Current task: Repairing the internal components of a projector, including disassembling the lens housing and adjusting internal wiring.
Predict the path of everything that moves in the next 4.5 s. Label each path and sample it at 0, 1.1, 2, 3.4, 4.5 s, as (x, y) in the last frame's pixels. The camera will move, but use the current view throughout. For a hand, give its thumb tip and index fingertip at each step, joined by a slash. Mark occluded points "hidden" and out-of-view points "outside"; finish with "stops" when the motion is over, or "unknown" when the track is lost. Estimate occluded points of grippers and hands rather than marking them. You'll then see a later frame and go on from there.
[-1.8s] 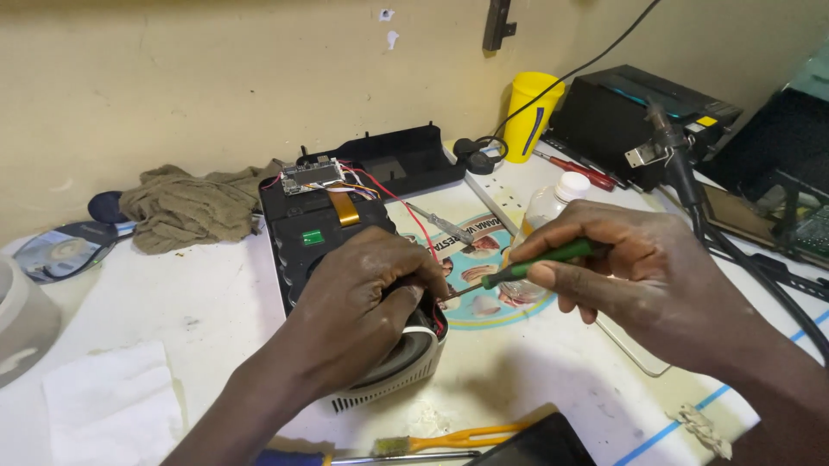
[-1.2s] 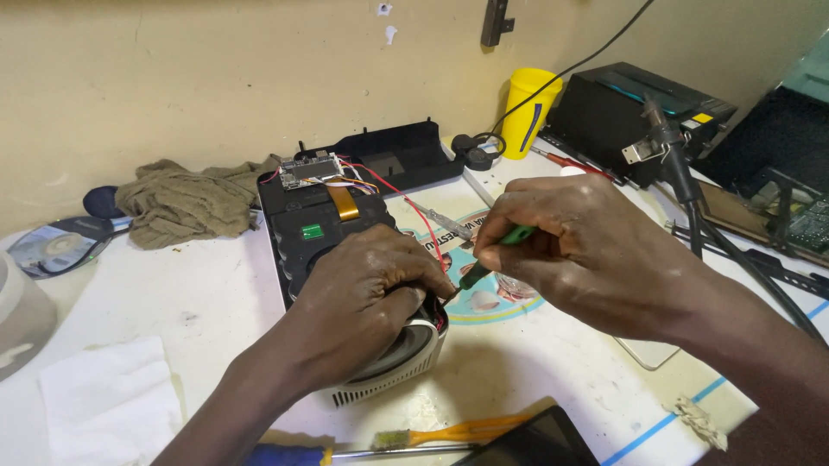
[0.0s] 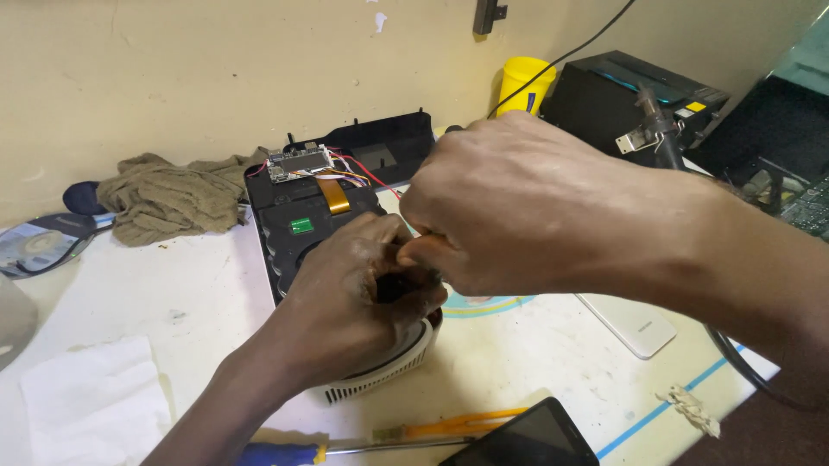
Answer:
green-handled screwdriver: hidden hidden (434, 244) (452, 252) (430, 297)
left hand: (429, 292)/(422, 278) (438, 286)/(407, 300) (445, 287)/(420, 287) (396, 322)/(417, 290) (317, 355)/(307, 359)
right hand: (423, 244)/(470, 236) (429, 242)/(483, 245) (467, 238)/(457, 255) (491, 259)/(453, 281) (419, 325)/(414, 310)

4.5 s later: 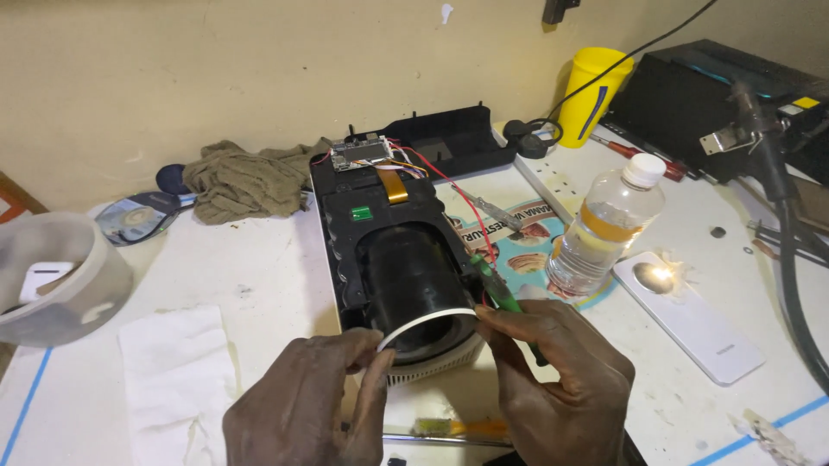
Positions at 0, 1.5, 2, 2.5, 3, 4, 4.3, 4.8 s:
green-handled screwdriver: (500, 295) (536, 305) (385, 284) (349, 282) (335, 291) (545, 245) (533, 248) (503, 244)
opened black and white projector: (395, 252) (395, 261) (367, 266) (368, 263) (375, 264) (394, 257) stops
left hand: (387, 342)/(378, 345) (390, 382)/(368, 355) (358, 351)/(369, 323) (357, 344)/(358, 347) (368, 347)/(363, 342) (365, 363)/(343, 340) stops
right hand: (485, 322)/(483, 307) (531, 342)/(523, 309) (379, 283)/(398, 284) (337, 279)/(353, 264) (312, 322)/(327, 280) (505, 275)/(565, 142) (495, 278)/(542, 152) (480, 278)/(484, 151)

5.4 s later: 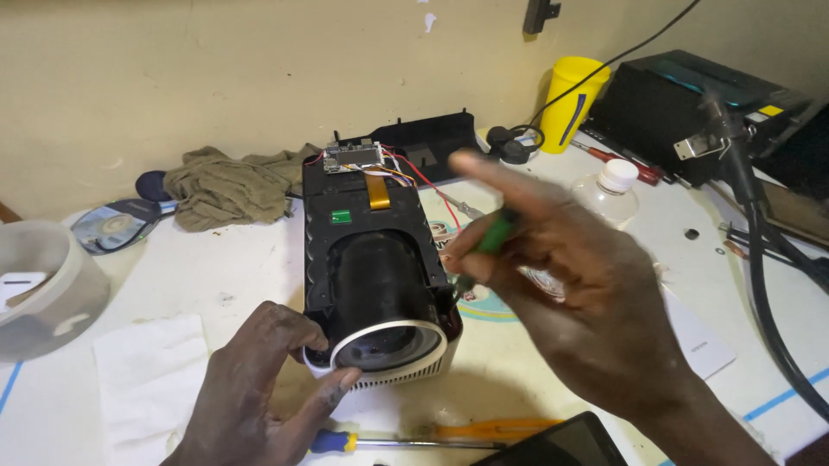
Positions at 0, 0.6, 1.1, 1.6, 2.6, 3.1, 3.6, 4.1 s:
green-handled screwdriver: (487, 246) (516, 307) (505, 323) (500, 326) (492, 327) (489, 331) (491, 328) (484, 339)
opened black and white projector: (372, 259) (375, 258) (378, 255) (376, 253) (364, 261) (367, 255) (362, 253) (356, 252)
thin red wire: (447, 207) (453, 236) (422, 218) (422, 216) (406, 262) (407, 279) (413, 265) (410, 272)
left hand: (350, 377)/(321, 348) (436, 267)/(458, 243) (451, 290)/(461, 297) (444, 281)/(457, 291) (399, 238)/(387, 211) (411, 266)/(428, 275) (407, 264)/(425, 264) (384, 260)/(409, 279)
right hand: (474, 260)/(472, 158) (453, 321)/(462, 316) (452, 329)/(457, 336) (440, 333)/(455, 340) (443, 332)/(445, 334) (438, 327)/(434, 309) (435, 327)/(435, 290) (438, 325)/(426, 288)

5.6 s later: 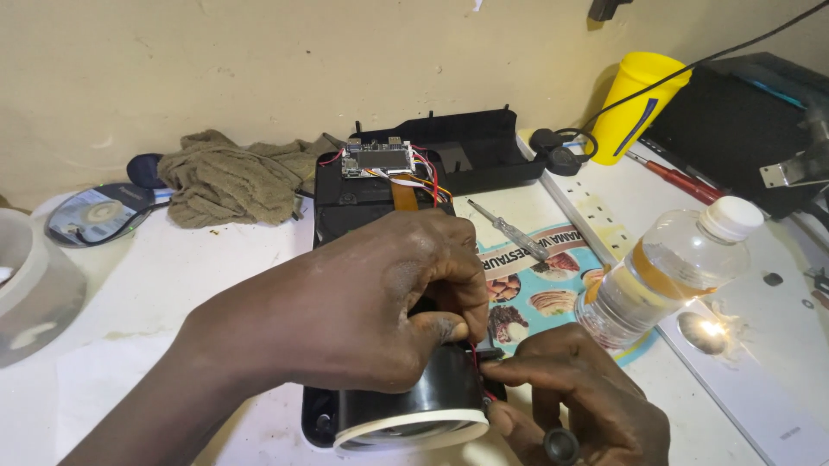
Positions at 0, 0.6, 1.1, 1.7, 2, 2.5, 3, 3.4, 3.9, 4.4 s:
green-handled screwdriver: (561, 448) (554, 416) (555, 401) (575, 398) (599, 441) outside outside outside outside (604, 360)
opened black and white projector: (395, 291) (393, 290) (398, 290) (409, 308) (416, 317) (403, 307) (398, 310) (402, 318) (399, 301) (401, 302)
thin red wire: (473, 347) (470, 353) (443, 192) (473, 350) (471, 334) (471, 338) (468, 333) (464, 324) (457, 304) (455, 300)
left hand: (454, 323)/(467, 342) (431, 330)/(453, 349) (481, 330)/(503, 284) (478, 329)/(487, 312) (520, 400)/(489, 352) (477, 366)/(463, 312) (524, 456)/(466, 349) (476, 293)/(446, 285) (430, 239)/(432, 189) (435, 214)/(422, 173)
right hand: (483, 402)/(487, 371) (483, 368)/(484, 384) (482, 375)/(495, 391) (517, 390)/(496, 376) (522, 433)/(521, 419) (511, 442)/(502, 435) (513, 464)/(506, 423) (493, 447)/(492, 398) (507, 452)/(494, 391) (551, 349)/(551, 326)

